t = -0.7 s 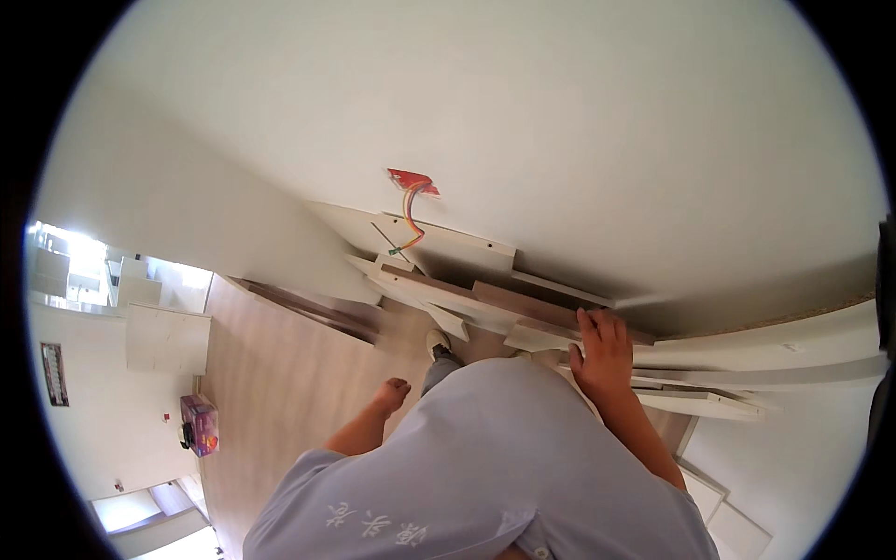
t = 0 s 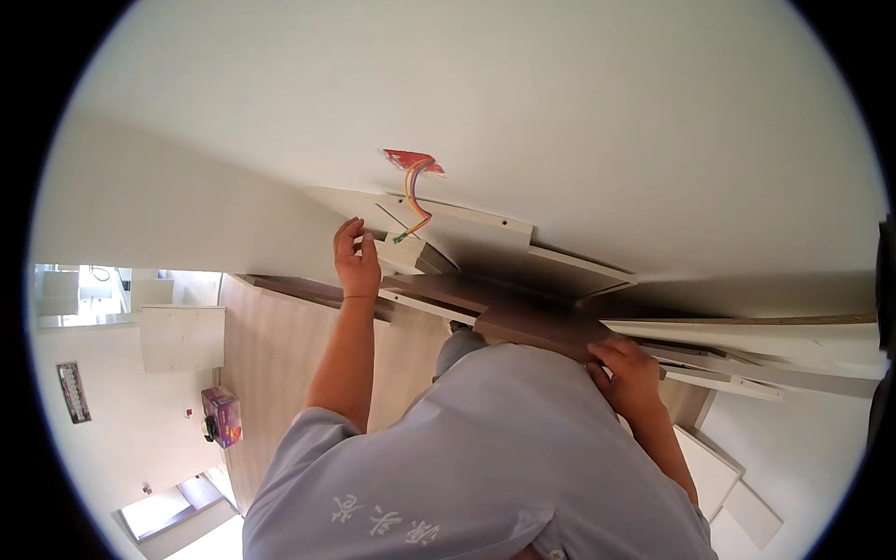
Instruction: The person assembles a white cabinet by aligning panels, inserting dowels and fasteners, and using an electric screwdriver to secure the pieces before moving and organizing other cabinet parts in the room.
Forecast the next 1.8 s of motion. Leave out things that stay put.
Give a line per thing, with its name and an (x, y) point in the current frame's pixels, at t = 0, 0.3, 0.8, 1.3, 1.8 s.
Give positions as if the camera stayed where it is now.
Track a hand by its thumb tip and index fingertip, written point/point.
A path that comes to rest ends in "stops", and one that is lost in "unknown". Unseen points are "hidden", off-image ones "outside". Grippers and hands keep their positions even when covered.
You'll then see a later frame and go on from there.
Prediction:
stack of brown and white cabinet panels: (529, 323) (522, 320) (525, 308) (543, 278) (551, 261)
left hand: (367, 238)/(361, 222) (357, 286)/(350, 279) (424, 376)/(422, 375) (414, 342)/(411, 338) (367, 236)/(359, 214)
right hand: (594, 367)/(594, 350) (595, 363)/(597, 345) (605, 333)/(606, 319) (612, 317)/(623, 279) (605, 299)/(631, 258)

